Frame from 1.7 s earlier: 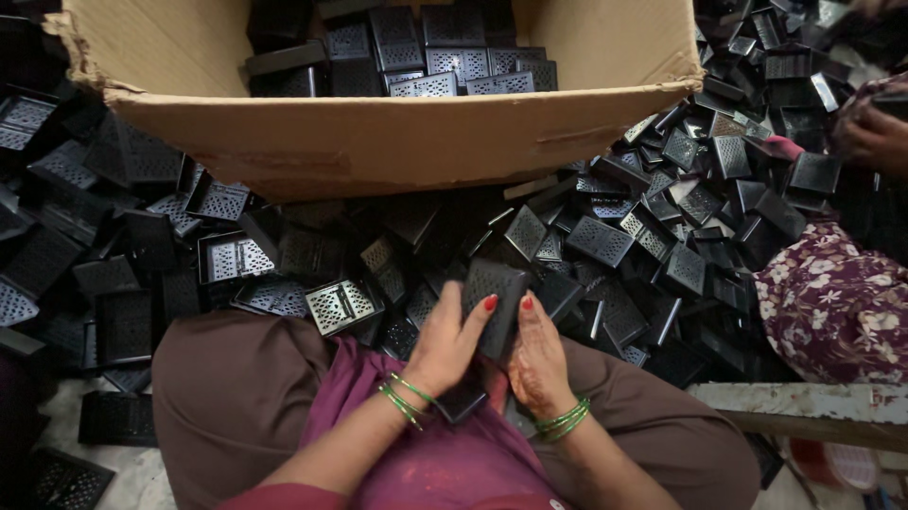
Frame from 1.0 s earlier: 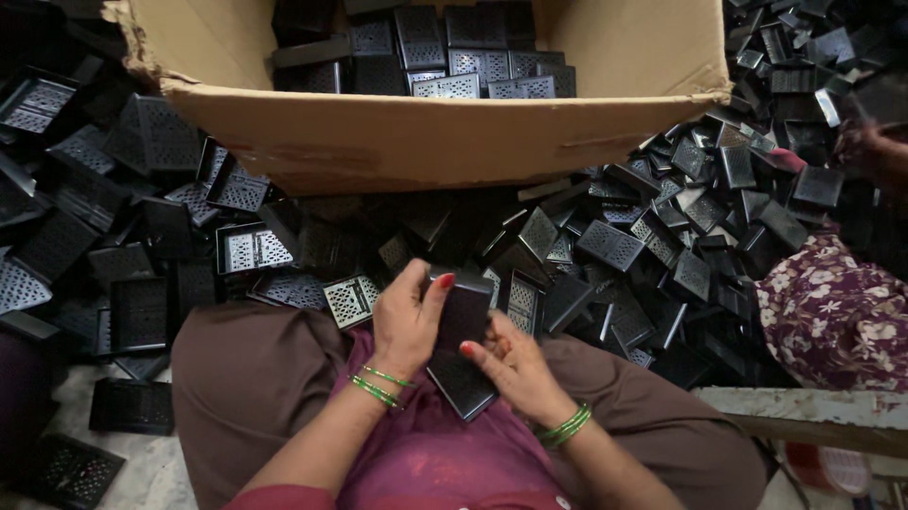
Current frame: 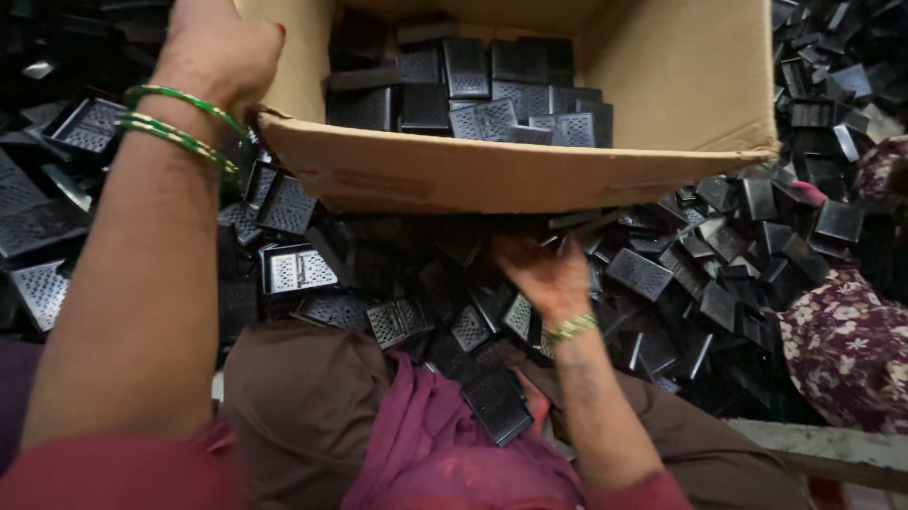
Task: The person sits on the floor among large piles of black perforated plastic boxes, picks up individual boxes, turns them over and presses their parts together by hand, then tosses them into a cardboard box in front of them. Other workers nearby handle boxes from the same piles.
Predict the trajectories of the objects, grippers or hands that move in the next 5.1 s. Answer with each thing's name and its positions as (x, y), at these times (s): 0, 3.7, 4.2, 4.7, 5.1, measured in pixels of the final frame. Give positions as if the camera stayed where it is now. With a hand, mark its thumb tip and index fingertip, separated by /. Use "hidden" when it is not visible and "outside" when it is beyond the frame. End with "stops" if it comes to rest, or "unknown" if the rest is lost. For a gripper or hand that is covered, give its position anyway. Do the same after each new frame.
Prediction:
cardboard box: (504, 106) hidden hidden (450, 23) (482, 61)
right hand: (567, 231)/(533, 225) (437, 298)/(392, 256) (480, 259)/(469, 226) (595, 339)/(594, 301) (588, 325)/(587, 292)

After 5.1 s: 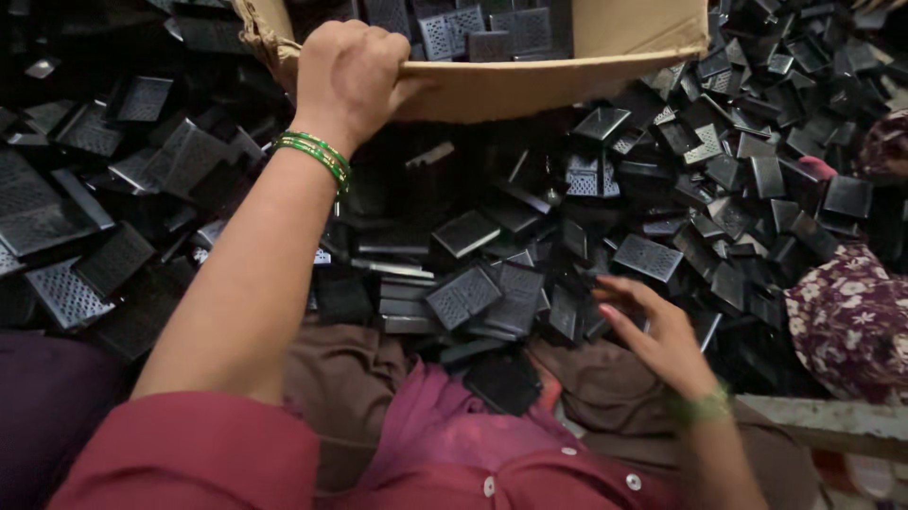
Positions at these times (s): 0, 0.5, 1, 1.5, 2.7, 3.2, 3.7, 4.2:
cardboard box: (490, 54) (483, 85) stops
black perforated box half: hidden (369, 227) (354, 252) (458, 307) (469, 330) (473, 342) (477, 342) (454, 344)
black perforated box half: hidden (547, 271) (514, 492) (478, 306) (486, 322) (490, 334) (491, 338) (462, 336)
left hand: (434, 82)/(393, 65) (407, 271)/(400, 251) (347, 268)/(338, 262) (466, 318)/(443, 295) (496, 359)/(465, 311) (500, 366)/(457, 316) (499, 378)/(474, 324) (448, 332)/(433, 331)
right hand: (606, 313)/(603, 280) (544, 277)/(557, 270) outside/(498, 476) (513, 268)/(481, 252) (517, 312)/(484, 275) (525, 314)/(483, 281) (515, 321)/(480, 289) (473, 342)/(467, 306)

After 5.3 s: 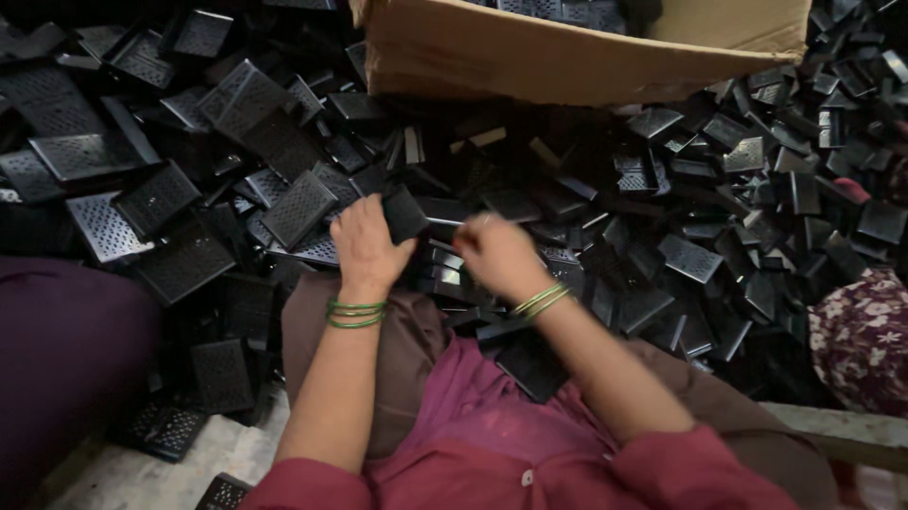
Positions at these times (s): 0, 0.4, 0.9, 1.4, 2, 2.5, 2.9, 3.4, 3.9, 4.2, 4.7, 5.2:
black perforated box half: (402, 215) (397, 245) (438, 271) (416, 250) (385, 221) stops
black perforated box half: hidden (442, 260) (472, 259) (557, 288) (561, 289) (530, 285) (600, 282) (603, 286) (524, 269) (527, 290) (543, 285) (527, 296)
black perforated box half: hidden hidden hidden hidden (501, 300) (501, 326) (505, 330) (492, 276) (489, 265) (473, 260) (487, 271) (492, 293)
left hand: (414, 241)/(377, 196) (398, 218)/(376, 228) (440, 252)/(449, 244) (472, 245)/(406, 203) (509, 332)/(490, 253) (485, 288)/(481, 278) (523, 385)/(557, 358) (531, 306)/(474, 249) (514, 278)/(465, 244) (510, 272)/(450, 246) (461, 258)/(470, 244) (477, 260)/(486, 260)
right hand: (459, 241)/(458, 234) (454, 249)/(460, 239) (467, 253)/(488, 219) (566, 256)/(574, 220) (548, 319)/(555, 263) (524, 300)/(537, 257) (612, 276)/(612, 236) (633, 276)/(607, 239) (521, 283)/(541, 241) (552, 281)/(538, 244) (567, 270)/(547, 240) (536, 275)/(533, 241)

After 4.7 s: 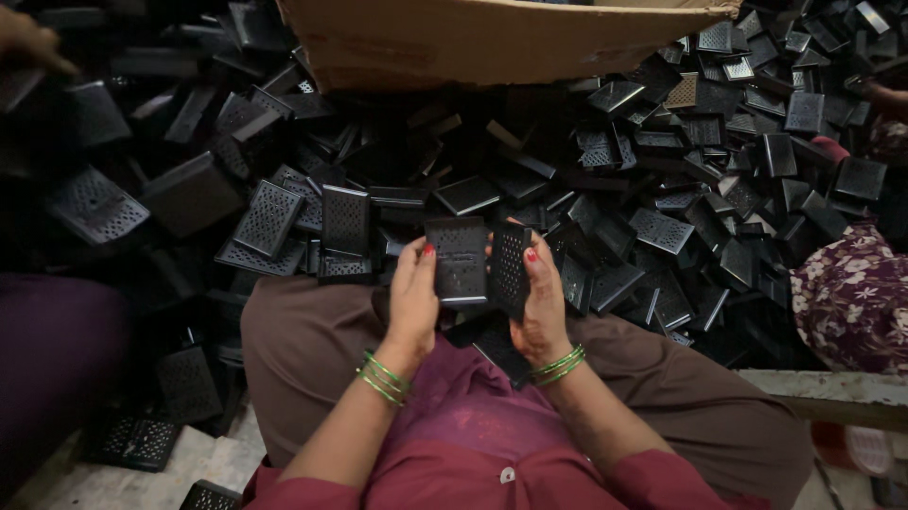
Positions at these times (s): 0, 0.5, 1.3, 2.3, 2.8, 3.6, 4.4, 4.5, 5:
black perforated box half: (509, 269) (495, 282) (472, 249) (469, 288) (485, 278) hidden hidden hidden hidden
black perforated box half: (457, 261) (462, 282) (457, 249) (459, 285) (476, 278) hidden hidden hidden hidden
left hand: (429, 250)/(439, 235) (443, 250)/(454, 250) (456, 269)/(449, 229) (448, 274)/(446, 260) (463, 281)/(456, 270) (440, 255)/(412, 237) (464, 258)/(466, 248) (475, 265)/(454, 244) (474, 263)/(450, 221)
right hand: (530, 251)/(512, 224) (501, 259)/(498, 226) (478, 275)/(487, 225) (489, 257)/(480, 257) (511, 243)/(499, 257) (586, 20)/outside (479, 248)/(488, 212) (485, 251)/(482, 216) (506, 243)/(483, 216)

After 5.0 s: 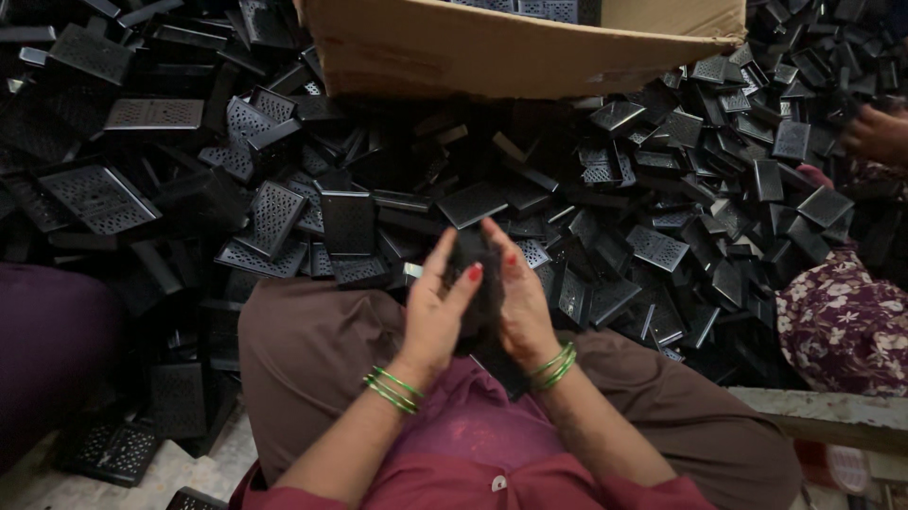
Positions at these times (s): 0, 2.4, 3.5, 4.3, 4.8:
black perforated box half: hidden (441, 280) (450, 230) (456, 241) (465, 117)
black perforated box half: hidden hidden (481, 230) (470, 241) (478, 114)
left hand: (477, 274)/(454, 231) (436, 286)/(429, 273) (446, 242)/(438, 220) (460, 258)/(449, 213) (448, 119)/(434, 104)

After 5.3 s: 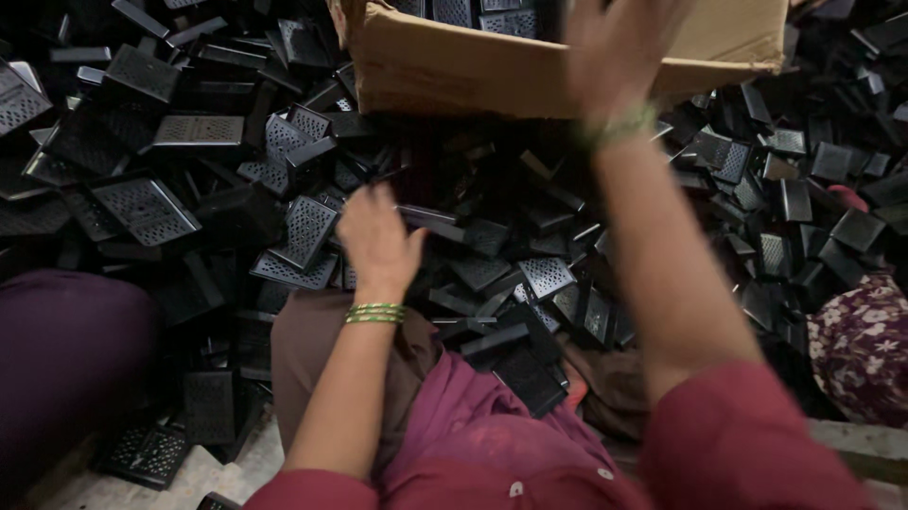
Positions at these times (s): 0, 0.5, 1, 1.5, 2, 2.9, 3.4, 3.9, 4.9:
black perforated box half: (382, 242) (382, 242) (382, 242) (382, 242) (382, 242) (382, 242) (382, 242) (382, 226) (400, 230)
black perforated box half: hidden (371, 226) (476, 246) (487, 251) (483, 253) (502, 274) (501, 272) hidden hidden
black perforated box half: (430, 220) (418, 217) (495, 247) (506, 252) (500, 256) (508, 264) (507, 262) hidden hidden
left hand: (425, 228)/(377, 189) (401, 229)/(344, 211) (496, 264)/(482, 227) (493, 272)/(488, 228) (480, 268)/(494, 246) (486, 256)/(494, 246) (483, 250)/(484, 238) (410, 234)/(362, 224) (419, 262)/(409, 208)
right hand: (561, 13)/outside (428, 234)/(432, 208) (500, 271)/(504, 241) (509, 288)/(517, 230) (501, 289)/(510, 231) (527, 250)/(513, 251) (547, 232)/(539, 232) unknown

